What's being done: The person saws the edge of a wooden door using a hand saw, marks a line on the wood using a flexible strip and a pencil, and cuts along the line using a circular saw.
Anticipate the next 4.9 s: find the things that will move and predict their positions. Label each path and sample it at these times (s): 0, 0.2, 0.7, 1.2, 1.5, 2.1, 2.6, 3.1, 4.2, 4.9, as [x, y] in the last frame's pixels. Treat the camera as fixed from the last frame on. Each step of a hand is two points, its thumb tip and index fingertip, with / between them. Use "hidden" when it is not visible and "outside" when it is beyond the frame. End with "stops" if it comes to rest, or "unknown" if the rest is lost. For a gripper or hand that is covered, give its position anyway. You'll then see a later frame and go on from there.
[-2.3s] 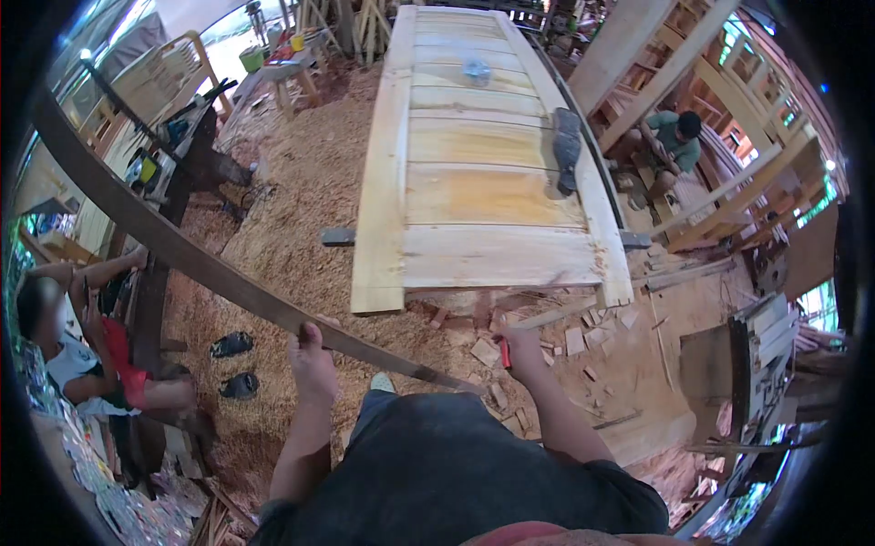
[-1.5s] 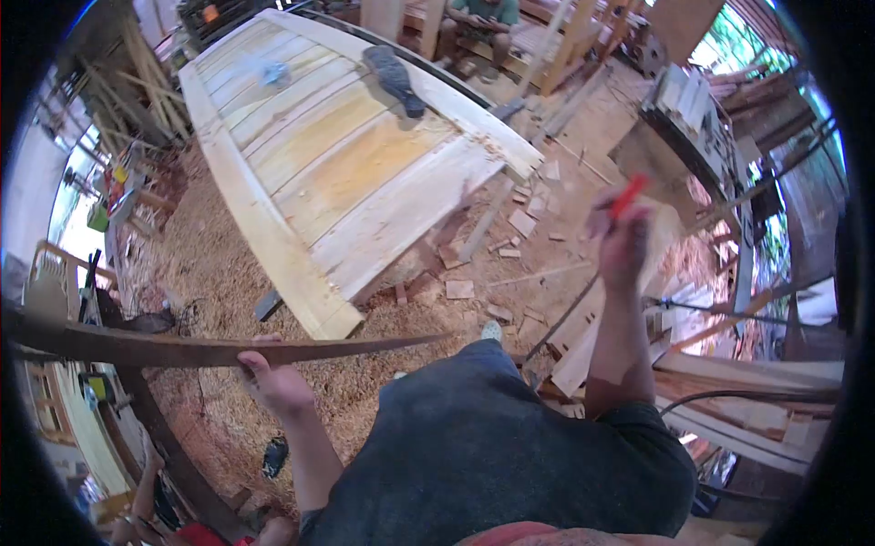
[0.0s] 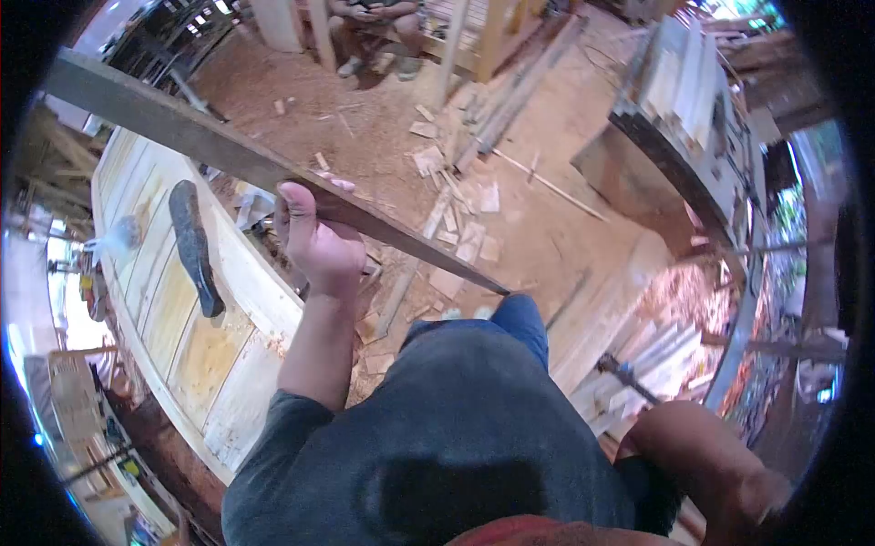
long flexible wooden strip: [280, 177] [256, 159] [195, 253] [171, 159] [177, 101] [189, 13] outside outside hidden hidden
left hand: [275, 193]/[305, 177] [269, 133]/[298, 121] [173, 102]/[208, 90] [151, 36]/[176, 39] [176, 11]/[194, 11] outside outside [222, 55]/[219, 58] [173, 49]/[175, 49] [136, 75]/[136, 78]

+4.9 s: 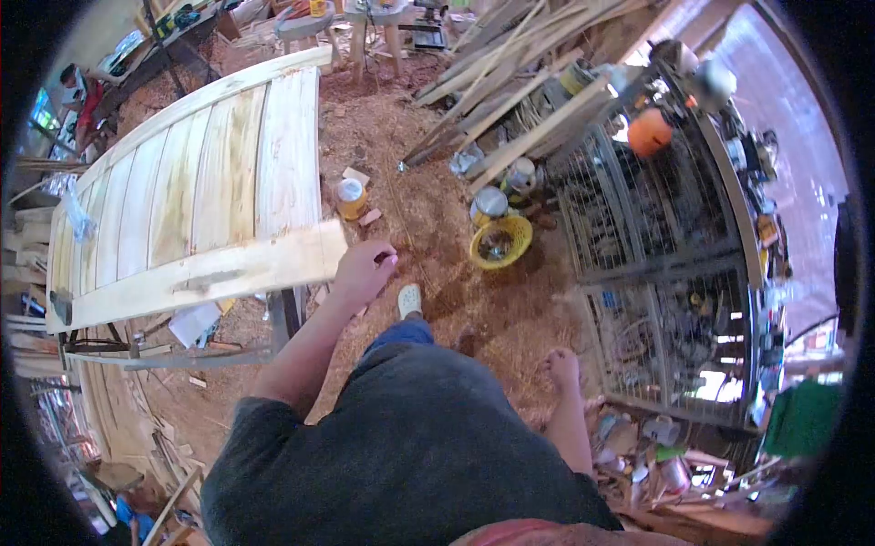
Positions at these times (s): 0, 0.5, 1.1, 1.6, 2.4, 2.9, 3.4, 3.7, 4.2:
left hand: [392, 259]/[390, 253] [328, 134]/[304, 128] [311, 96]/[300, 107] [272, 71]/[269, 84] [264, 69]/[269, 83] [267, 81]/[269, 94] [235, 84]/[230, 97] [181, 103]/[175, 123] [182, 104]/[179, 122]
right hand: [548, 352]/[547, 354] [535, 274]/[533, 281] [474, 85]/[478, 91] [446, 70]/[451, 73] [342, 22]/[346, 23] [351, 26]/[353, 27] [315, 31]/[320, 33] [282, 30]/[286, 30] [248, 37]/[251, 37]

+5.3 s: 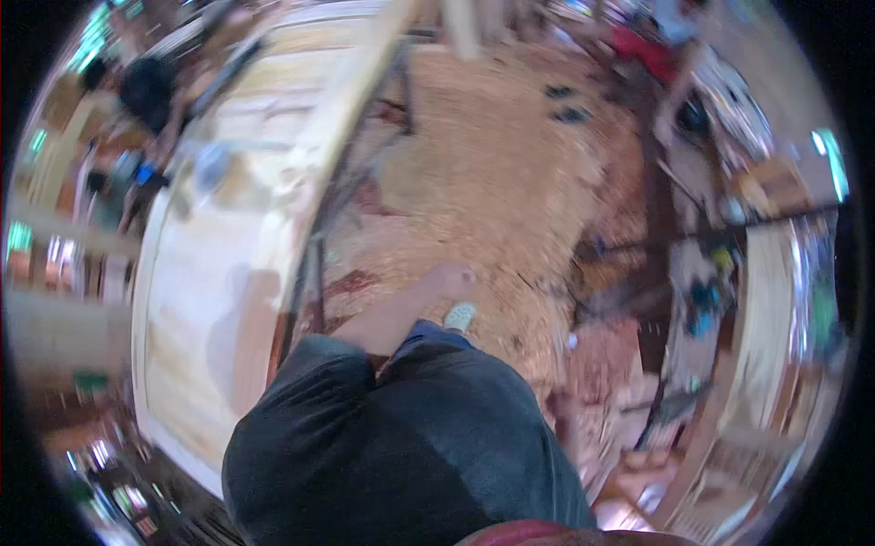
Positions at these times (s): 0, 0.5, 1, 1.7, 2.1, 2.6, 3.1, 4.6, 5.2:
blue corded circular saw: [704, 307] [704, 307] [704, 307] [704, 316] [701, 316] [689, 308] [593, 294] [413, 307] [432, 376]
left hand: [469, 285]/[463, 281] [427, 276]/[424, 276] [501, 283]/[495, 284] [546, 297]/[529, 299] [556, 294]/[541, 299] [503, 341]/[490, 343] [370, 400]/[364, 399] [229, 479]/[219, 476] [347, 412]/[348, 394]
right hand: [550, 387]/[544, 397] [548, 389]/[547, 393] [665, 297]/[666, 298] [696, 291]/[696, 293] [692, 298]/[689, 297] [672, 308]/[672, 301] [576, 322]/[573, 305] [415, 334]/[413, 319] [443, 395]/[442, 393]

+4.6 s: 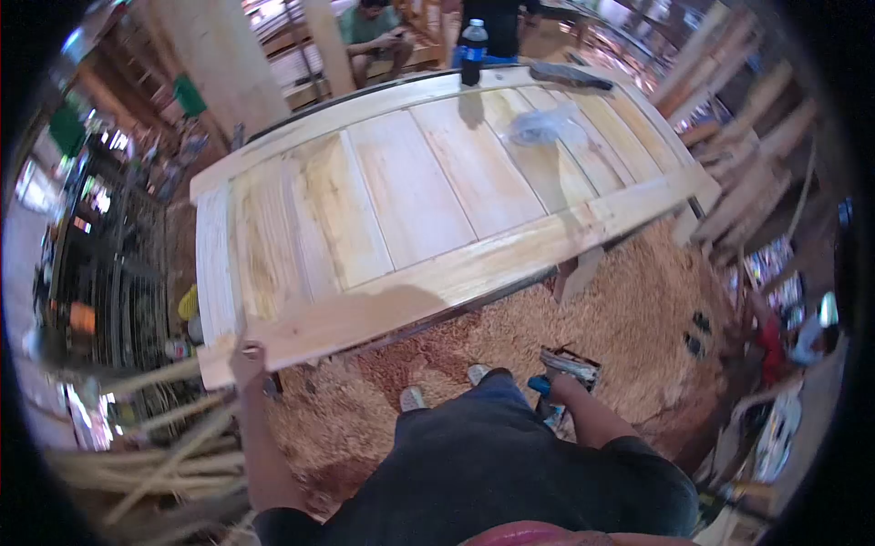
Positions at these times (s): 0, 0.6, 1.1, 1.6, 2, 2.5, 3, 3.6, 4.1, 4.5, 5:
blue corded circular saw: [563, 382] [563, 448] [594, 442] [528, 403] [453, 379] [483, 384] [493, 392] [454, 384] [441, 379] [444, 373] [417, 374]
left hand: [260, 348]/[248, 333] [486, 420]/[498, 407] [552, 446]/[564, 433] [507, 408]/[511, 397] [430, 401]/[435, 387] [453, 394]/[454, 383] [460, 392]/[464, 380] [422, 389]/[422, 377] [408, 392]/[411, 375] [422, 402]/[418, 389] [427, 393]/[412, 380]
right hand: [547, 401]/[551, 388] [550, 461]/[549, 459] [574, 447]/[576, 446] [579, 453]/[582, 452] [557, 434]/[545, 428] [709, 534]/[701, 525] outside/[692, 545] [647, 519]/[635, 520] [535, 492]/[540, 493] [556, 400]/[556, 398] [442, 374]/[418, 363]

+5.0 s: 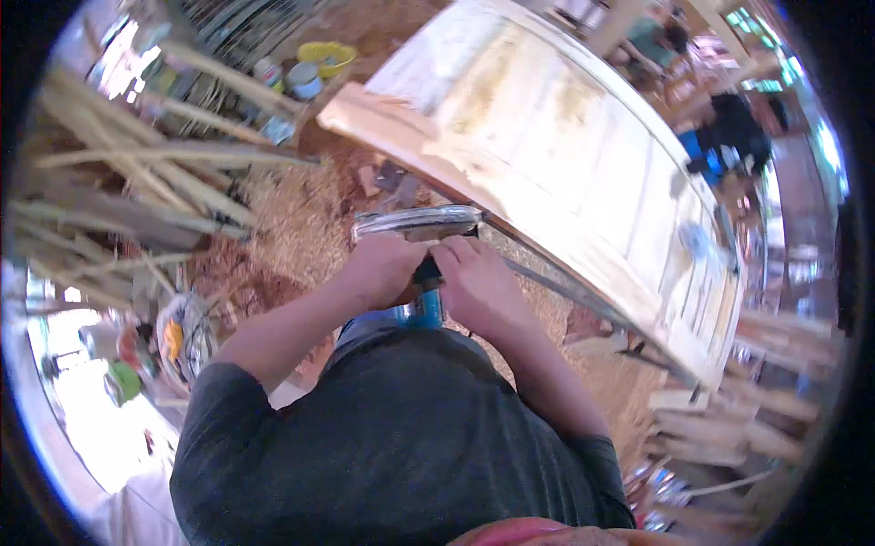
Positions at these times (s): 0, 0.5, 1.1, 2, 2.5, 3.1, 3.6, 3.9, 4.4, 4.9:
blue corded circular saw: [417, 253] [265, 183] [266, 116] [286, 118] [270, 143] [273, 142] [276, 149] stops
left hand: [403, 282]/[405, 257] [264, 235]/[258, 217] [250, 157]/[242, 146] [249, 122]/[275, 124] [240, 136]/[259, 135] [243, 122]/[256, 124] [240, 123]/[263, 122] [241, 120]/[263, 121] stops
right hand: [436, 279]/[429, 246] [286, 217]/[280, 206] [265, 172]/[264, 159] [266, 138]/[279, 134] [240, 147]/[261, 142] [232, 135]/[250, 134] [233, 141]/[245, 143] stops

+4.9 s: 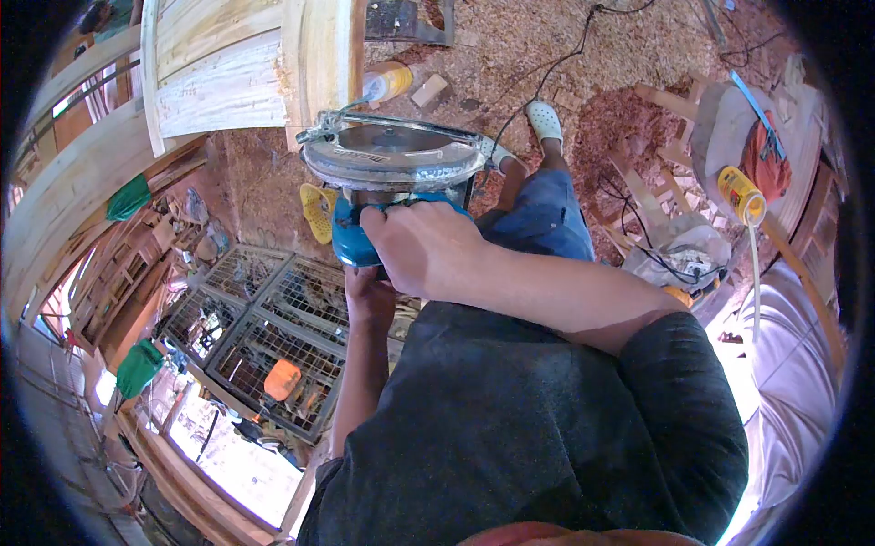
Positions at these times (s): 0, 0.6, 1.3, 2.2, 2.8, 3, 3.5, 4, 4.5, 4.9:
blue corded circular saw: [390, 180] [386, 177] [379, 178] [368, 176] [370, 176] [366, 175] [359, 174] [359, 174] [353, 174] [347, 173]
left hand: [368, 263]/[366, 231] [369, 260]/[370, 235] [364, 258]/[363, 235] [357, 253]/[357, 233] [358, 258]/[362, 239] [354, 255]/[356, 234] [351, 253]/[353, 233] [344, 248]/[351, 229] [337, 247]/[344, 227] [335, 246]/[341, 226]
right hand: [391, 257]/[391, 231] [391, 252]/[389, 228] [388, 244]/[385, 227] [375, 240]/[373, 226] [378, 242]/[373, 223] [373, 241]/[368, 224] [363, 239]/[360, 221] [361, 239]/[358, 220] [354, 237]/[350, 221] [349, 234]/[344, 221]

